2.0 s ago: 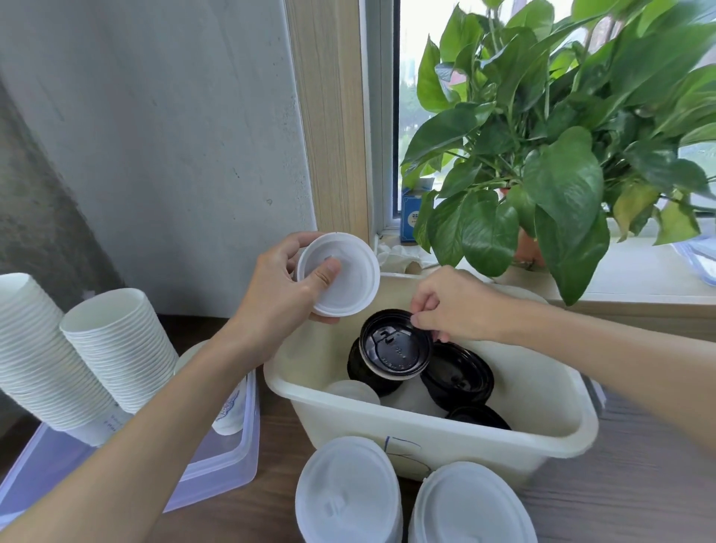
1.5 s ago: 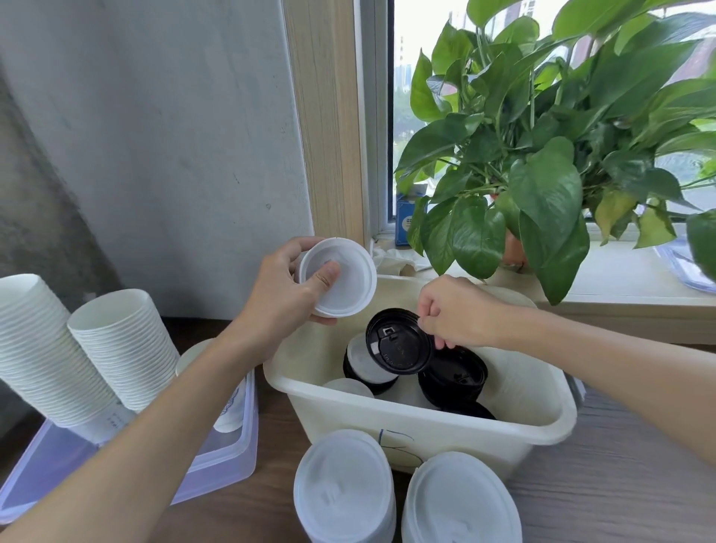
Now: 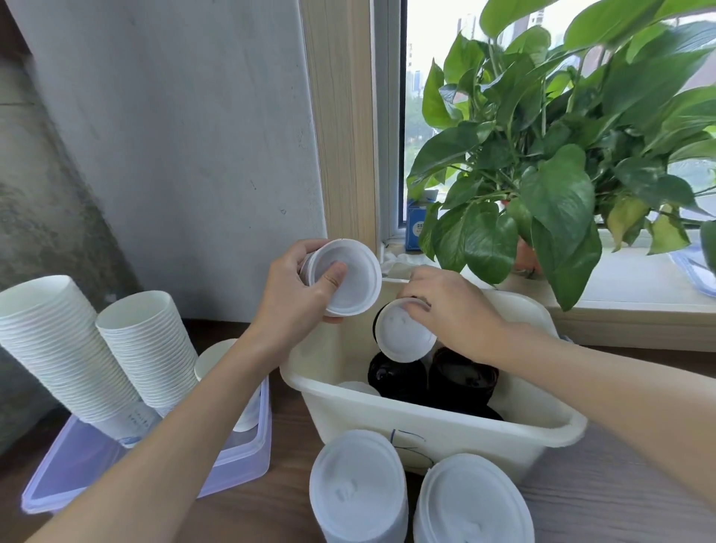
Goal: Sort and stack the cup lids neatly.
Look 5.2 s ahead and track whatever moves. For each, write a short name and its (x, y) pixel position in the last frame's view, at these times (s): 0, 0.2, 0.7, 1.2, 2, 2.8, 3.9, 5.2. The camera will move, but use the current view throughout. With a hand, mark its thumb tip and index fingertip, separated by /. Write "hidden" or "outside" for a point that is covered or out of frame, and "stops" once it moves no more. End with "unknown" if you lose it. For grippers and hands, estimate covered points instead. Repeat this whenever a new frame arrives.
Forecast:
stack of white cup lids: (342, 278) (342, 275) (355, 285) (355, 283) (312, 272) (319, 270) (385, 283) (413, 346)
white cup lid: (404, 330) (417, 308) (385, 269) (354, 276) (315, 271) (320, 269) hidden hidden
white cup lid: (358, 389) (358, 389) (358, 389) (358, 389) (358, 389) (372, 327) (401, 256) (419, 340)
left hand: (341, 266)/(335, 247) (339, 263)/(332, 244) (345, 241)/(364, 247) (353, 261)/(356, 252) (309, 261)/(313, 241) (314, 258)/(315, 237) (368, 223)/(389, 243) (397, 301)/(416, 287)
right hand: (404, 299)/(404, 312) (424, 278)/(429, 288) (408, 251)/(426, 270) (374, 242)/(357, 257) (342, 328)/(350, 339) (386, 311)/(389, 317) (414, 246)/(409, 249) (405, 286)/(394, 286)

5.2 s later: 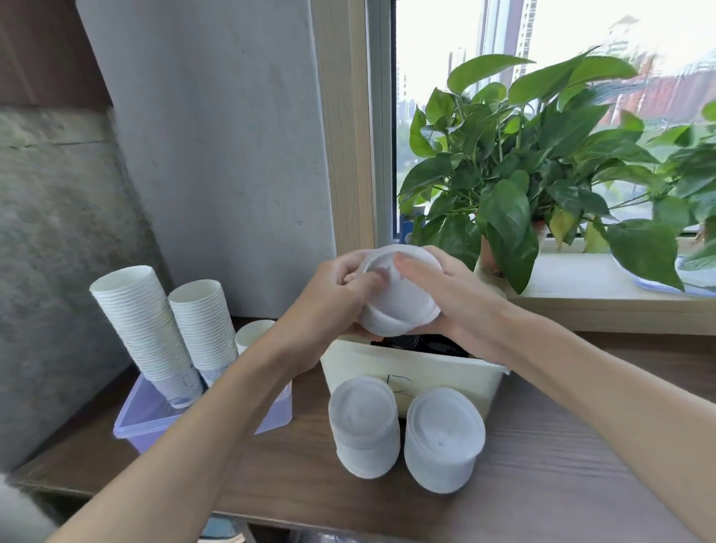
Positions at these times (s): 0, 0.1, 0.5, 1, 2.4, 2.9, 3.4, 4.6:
stack of white cup lids: (397, 291) (399, 292) (396, 310) (369, 323) (298, 420) (303, 421) (293, 420) (293, 420)
white cup lid: (401, 286) (402, 290) (397, 311) (367, 322) (293, 405) stops
black cup lid: (398, 329) (398, 329) (398, 329) (398, 329) (398, 329) (398, 329) (398, 329) (398, 314)
cream plastic bin: (414, 360) (414, 360) (414, 360) (414, 360) (417, 336) (423, 341) stops
left hand: (388, 268)/(400, 262) (395, 269)/(392, 258) (385, 303)/(383, 283) (364, 317)/(368, 296) (285, 410)/(289, 408) (288, 407)/(288, 413) (362, 301)/(350, 297) (382, 304)/(384, 303)
right hand: (393, 259)/(386, 263) (393, 257)/(385, 263) (388, 264)/(383, 284) (375, 266)/(371, 301) (365, 350)/(355, 342) (388, 347)/(375, 347) (425, 318)/(435, 340) (409, 284)/(427, 301)

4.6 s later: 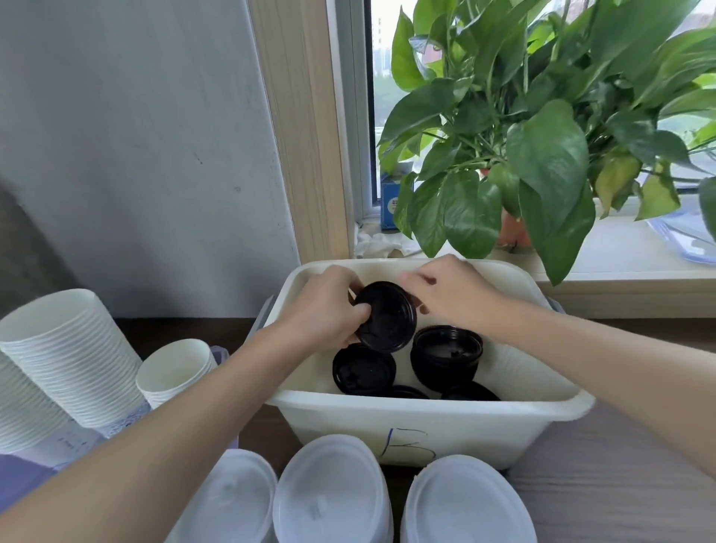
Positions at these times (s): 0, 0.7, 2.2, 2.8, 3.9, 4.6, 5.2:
black cup lid: (446, 345) (413, 349) (390, 264) (395, 269) (405, 276) (391, 290) (386, 284)
black cup lid: (384, 317) (381, 304) (384, 268) hidden hidden hidden hidden
stack of black cup lids: (446, 357) (413, 356) (390, 266) (395, 270) (405, 278) (391, 291) (386, 284)
left hand: (360, 303)/(363, 302) (358, 291)/(364, 284) (368, 248)/(354, 254) (390, 254)/(388, 249) (404, 284)/(407, 260) (394, 288)/(395, 260) (389, 281)/(382, 257)
right hand: (398, 274)/(425, 298) (410, 375)/(426, 353) (389, 251)/(394, 235) (397, 251)/(396, 233) (412, 225)/(398, 244) (404, 245)/(396, 266) (461, 395)/(446, 389)

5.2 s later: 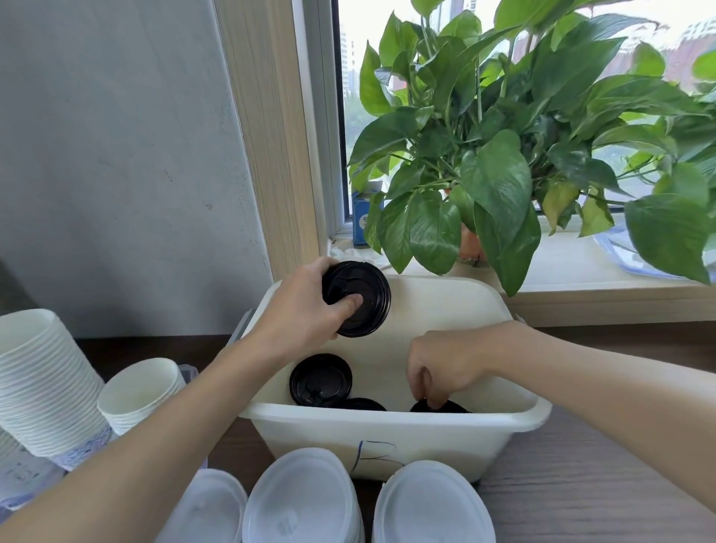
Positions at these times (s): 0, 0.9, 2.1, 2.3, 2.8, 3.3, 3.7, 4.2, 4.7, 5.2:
black cup lid: (356, 298) (325, 269) hidden hidden hidden hidden hidden hidden hidden hidden
stack of black cup lids: (356, 298) (325, 269) (341, 265) (346, 266) (346, 265) (347, 266) (353, 263) (353, 271) (353, 260) (316, 269)
black cup lid: (439, 406) (386, 334) (345, 261) (348, 263) (347, 262) (349, 264) (355, 261) (355, 273) (354, 260) (320, 269)
left hand: (359, 296)/(352, 273) (323, 262)/(322, 230) (338, 257)/(342, 234) (345, 262)/(348, 235) (343, 255)/(345, 224) (344, 250)/(349, 237) (356, 250)/(342, 232) (355, 264)/(357, 244) (353, 264)/(349, 235) (316, 270)/(321, 240)
right hand: (429, 404)/(415, 399) (389, 307)/(381, 311) (364, 221)/(349, 227) (366, 218)/(351, 237) (364, 223)/(351, 232) (358, 229)/(358, 231) (357, 228)/(354, 217) (341, 245)/(340, 234) (352, 232)/(360, 226) (349, 268)/(338, 291)

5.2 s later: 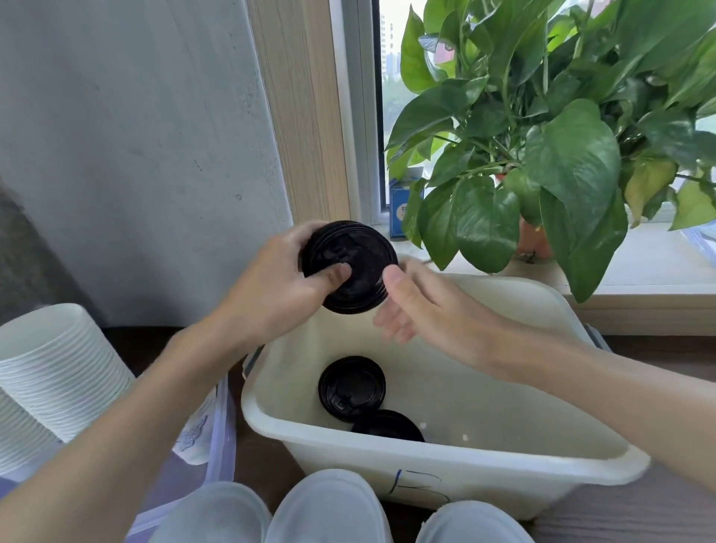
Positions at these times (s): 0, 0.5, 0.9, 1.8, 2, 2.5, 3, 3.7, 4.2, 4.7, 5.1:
stack of black cup lids: (349, 266) (333, 282) (331, 278) (367, 282) (369, 277) (372, 277) (377, 284) (346, 280) (341, 288) (338, 280) (344, 275)
black cup lid: (352, 269) (338, 288) (338, 281) hidden hidden hidden hidden hidden hidden hidden hidden
black cup lid: (351, 389) (351, 389) (360, 370) (389, 266) (382, 268) (378, 275) (381, 284) (351, 283) (339, 294) (339, 284) (347, 279)
black cup lid: (388, 427) (388, 427) (388, 427) (388, 427) (388, 427) (388, 427) (388, 427) (388, 427) (389, 434) (398, 373) (413, 292)
left hand: (349, 267)/(355, 234) (330, 284)/(331, 247) (329, 277)/(321, 243) (365, 238)/(380, 236) (367, 271)/(375, 239) (360, 258)/(371, 242) (374, 265)/(378, 246) (345, 261)/(351, 240) (339, 268)/(344, 244) (334, 260)/(338, 238) (343, 254)/(368, 230)
right hand: (386, 267)/(373, 291) (356, 372)/(382, 356) (385, 352)/(397, 355) (407, 250)/(408, 260) (399, 239)/(401, 245) (385, 249)/(375, 244) (387, 238)/(373, 251) (389, 257)/(369, 267) (393, 441)/(415, 417) (414, 347)/(431, 348) (421, 268)/(428, 273)

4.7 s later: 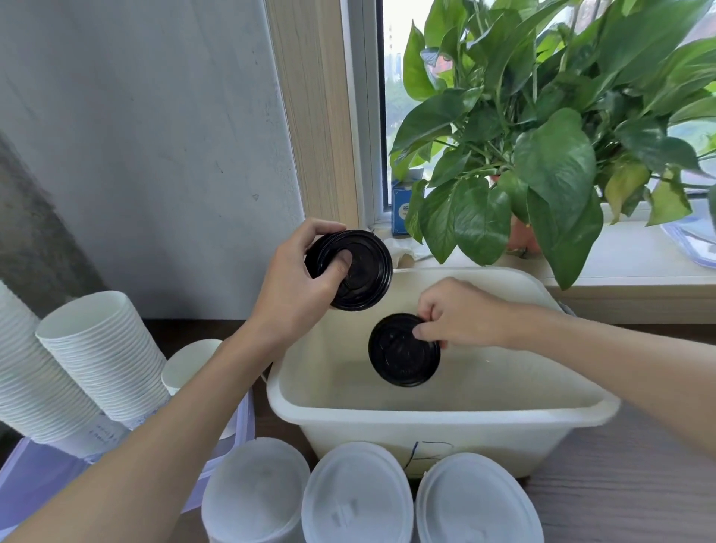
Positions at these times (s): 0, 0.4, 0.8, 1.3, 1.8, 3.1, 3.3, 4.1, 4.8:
stack of black cup lids: (349, 270) (355, 265) (380, 266) (382, 266) (381, 269) (388, 269) (387, 273) (373, 321) (355, 359)
black cup lid: (404, 349) (414, 274) (390, 263) (387, 264) (387, 266) (394, 268) (393, 272) (370, 313) (350, 355)
left hand: (346, 252)/(349, 232) (354, 247)/(377, 226) (387, 239)/(389, 231) (374, 248)/(387, 229) (370, 234)/(382, 233) (393, 251)/(384, 233) (393, 258)/(382, 237) (352, 295)/(344, 264) (335, 335)/(328, 284)
right hand: (416, 332)/(432, 332) (423, 259)/(429, 263) (409, 249)/(420, 255) (406, 226)/(392, 242) (397, 232)/(405, 251) (401, 226)/(397, 240) (398, 231)/(400, 247) (370, 311)/(374, 298) (362, 338)/(378, 339)

